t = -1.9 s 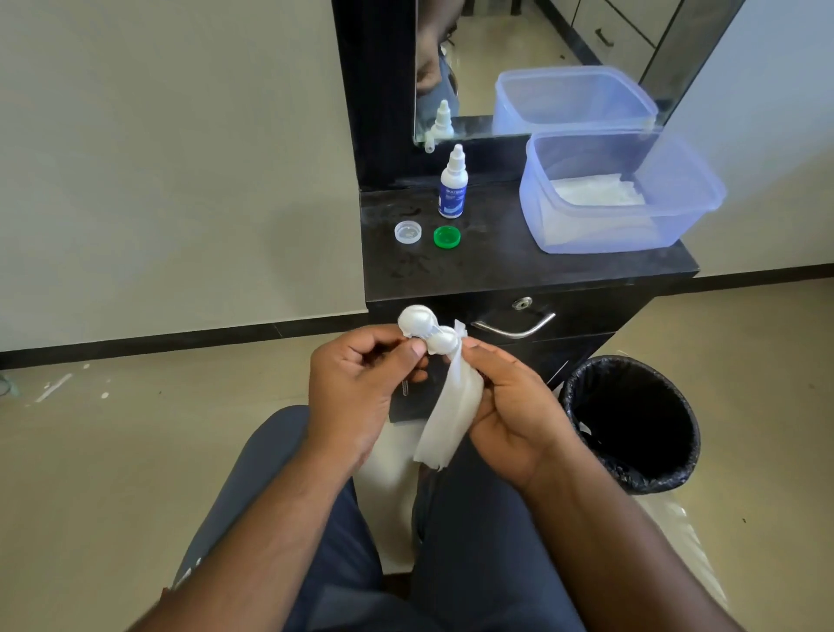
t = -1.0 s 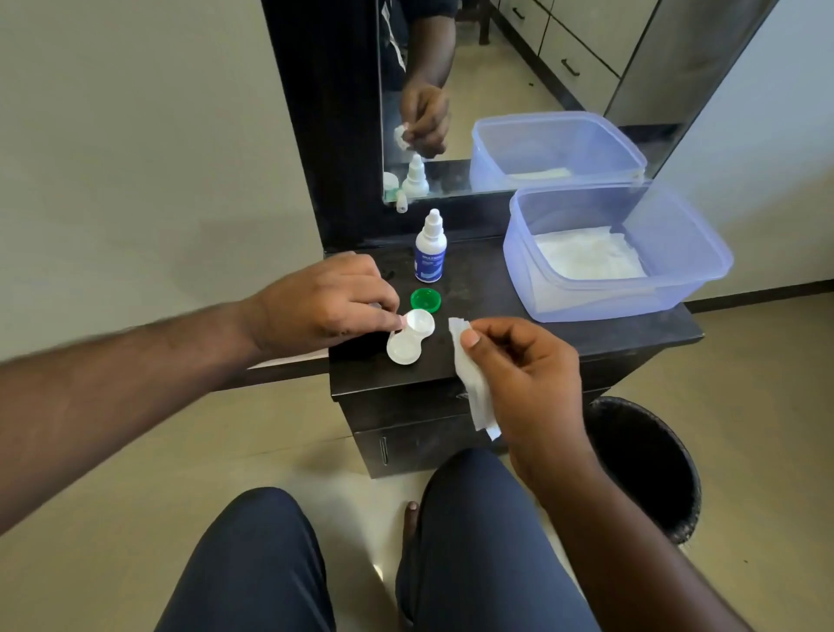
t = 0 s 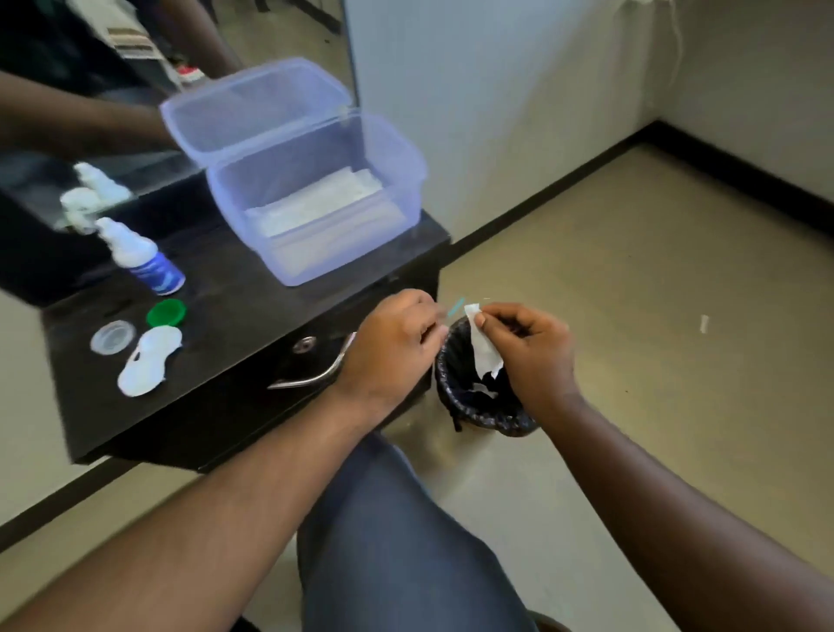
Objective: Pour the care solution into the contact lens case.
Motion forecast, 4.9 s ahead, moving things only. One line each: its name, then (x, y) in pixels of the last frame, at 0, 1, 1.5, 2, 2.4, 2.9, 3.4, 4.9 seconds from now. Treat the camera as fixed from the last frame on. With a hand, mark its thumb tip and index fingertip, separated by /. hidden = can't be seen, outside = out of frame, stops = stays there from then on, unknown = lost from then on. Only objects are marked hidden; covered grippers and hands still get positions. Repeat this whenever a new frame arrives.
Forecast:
white tissue: (483, 344) (490, 393) (490, 393) hidden hidden hidden hidden hidden
white solution bottle with blue label: (150, 266) (150, 266) (150, 266) (153, 263) (152, 250) (159, 248) stops
small white bottle cap: (110, 231) (110, 231) (110, 231) (110, 231) (111, 223) (99, 222) (86, 220) (62, 301)
left hand: (439, 325)/(440, 315) (457, 277)/(457, 272) (151, 355)/(152, 339) (60, 287)/(55, 261) (101, 234)/(88, 190) (72, 193)/(8, 151) (102, 217)/(81, 214) (84, 353)/(68, 335)
right hand: (479, 316)/(478, 309) (481, 320)/(477, 308) (216, 337)/(202, 318) (133, 279)/(142, 231) (127, 272)/(121, 228) (127, 271)/(130, 231) (127, 271)/(133, 227) (114, 278)/(135, 238)

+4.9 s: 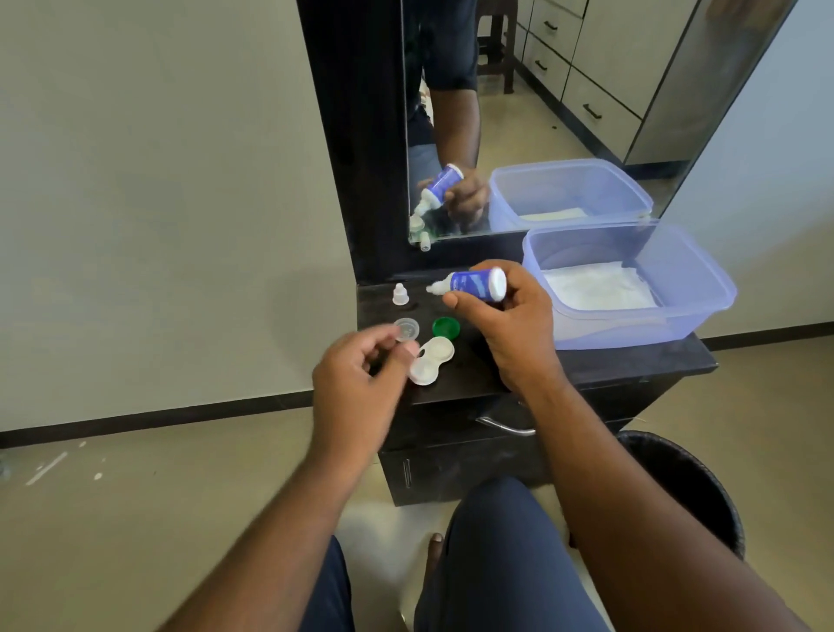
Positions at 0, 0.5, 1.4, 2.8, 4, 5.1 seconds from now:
white solution bottle with blue label: (472, 284) (454, 305) (447, 315) (434, 312) (454, 298) (468, 305)
left hand: (413, 343)/(405, 324) (427, 382)/(412, 340) (423, 386)/(411, 349) (427, 383)/(411, 347) (426, 386)/(410, 348) (430, 388)/(410, 339)
right hand: (448, 296)/(469, 271) (438, 321)/(436, 307) (431, 333)/(429, 320) (420, 322)/(418, 319) (437, 308)/(434, 301) (455, 307)/(452, 301)

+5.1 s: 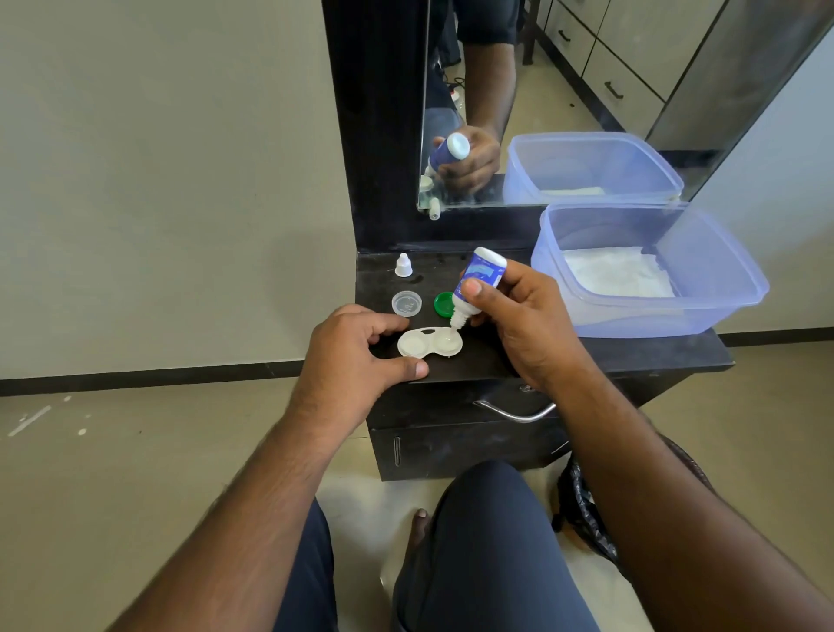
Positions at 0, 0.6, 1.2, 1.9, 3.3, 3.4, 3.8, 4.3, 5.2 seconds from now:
small white bottle cap: (404, 266) (404, 266) (404, 266) (404, 266) (405, 263) (404, 263) (424, 225) (435, 239) (446, 231)
left hand: (430, 367)/(412, 314) (431, 367)/(415, 319) (431, 369)/(418, 326) (429, 369)/(415, 324) (411, 261)/(402, 236) (413, 263)/(406, 247) (418, 211)/(416, 210) (432, 239)/(438, 218) (455, 218)/(441, 231)
right hand: (464, 283)/(461, 275) (460, 287)/(459, 278) (460, 290)/(457, 279) (457, 295)/(455, 283) (457, 302)/(485, 270) (454, 300)/(483, 274) (455, 301)/(468, 264) (455, 300)/(466, 270) (467, 284)/(470, 266)

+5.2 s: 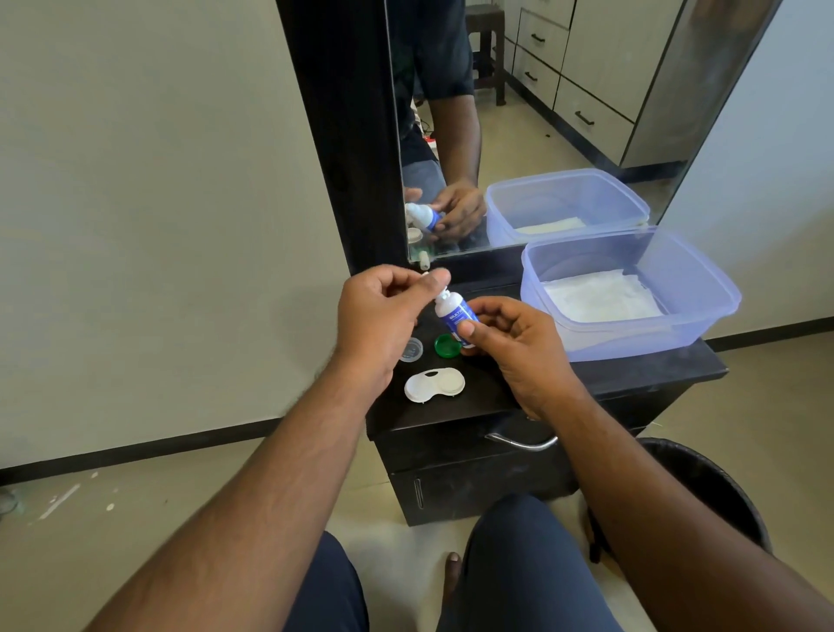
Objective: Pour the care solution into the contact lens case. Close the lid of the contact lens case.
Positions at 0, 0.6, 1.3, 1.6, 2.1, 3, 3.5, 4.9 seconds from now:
small white bottle cap: (434, 283) (435, 285) (429, 277) (432, 268) (448, 270) (466, 280) stops
clear round lens case lid: (410, 349) (410, 349) (410, 349) (410, 349) (410, 349) (403, 340) (401, 367) (416, 390)
left hand: (441, 269)/(431, 281) (443, 298)/(412, 257) (441, 279)/(447, 279) (445, 271)/(451, 269) (455, 278)/(457, 263) (414, 348)/(426, 315) (418, 371)/(400, 357) (427, 397)/(430, 364)
right hand: (461, 325)/(461, 308) (462, 325)/(462, 306) (455, 329)/(471, 289) (477, 299)/(465, 287) (457, 323)/(454, 296) (459, 320)/(465, 311) (444, 392)/(443, 350) (444, 394)/(440, 363)

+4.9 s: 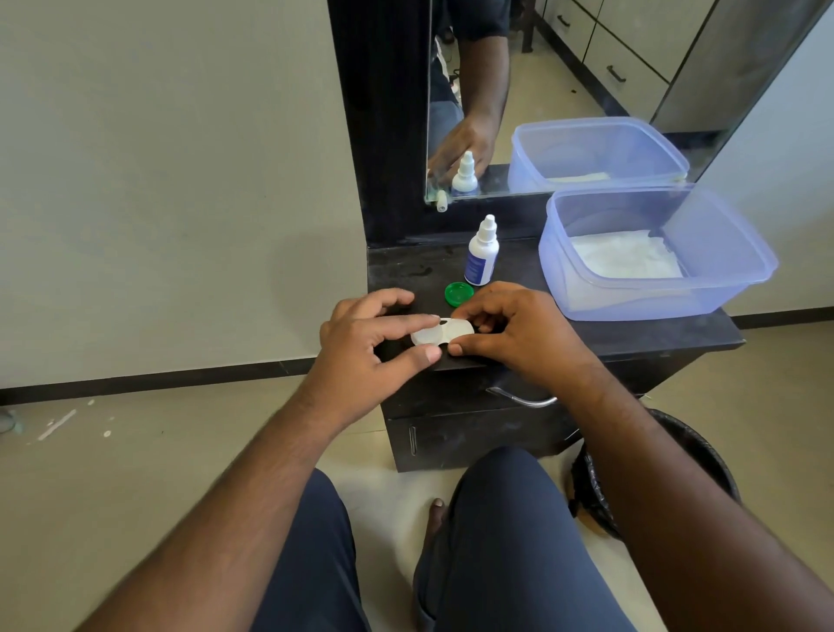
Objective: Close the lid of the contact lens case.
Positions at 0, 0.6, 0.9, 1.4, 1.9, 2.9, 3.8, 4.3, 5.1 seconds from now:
green round lens case lid: (459, 295) (459, 295) (459, 295) (459, 295) (459, 295) (497, 294) (460, 333) stops
left hand: (436, 344)/(440, 311) (439, 342)/(434, 324) (446, 336)/(441, 319) (454, 347)/(437, 322) (437, 349)/(433, 331) (440, 352)/(432, 320) (435, 350)/(429, 318) (425, 351)/(428, 321) (427, 352)/(428, 322)
right hand: (452, 344)/(450, 312) (452, 344)/(450, 311) (450, 346)/(450, 315) (453, 345)/(451, 314) (449, 350)/(447, 318) (501, 297)/(505, 298) (452, 353)/(438, 317) (454, 348)/(435, 317) (445, 344)/(449, 315)

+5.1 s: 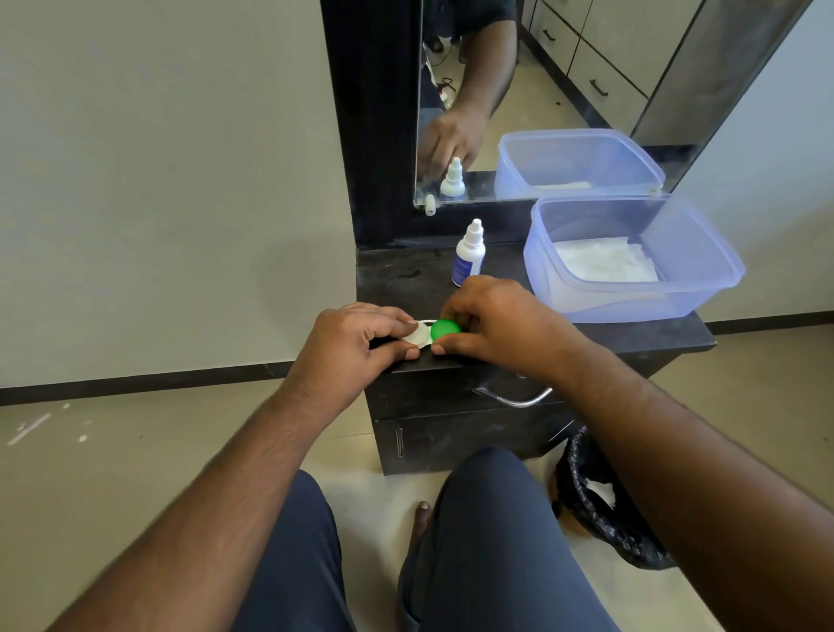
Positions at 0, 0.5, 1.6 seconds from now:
left hand: (414, 352)/(415, 322) (414, 351)/(416, 321) (407, 354)/(395, 290)
right hand: (432, 345)/(435, 316) (444, 355)/(430, 310) (451, 351)/(447, 292)

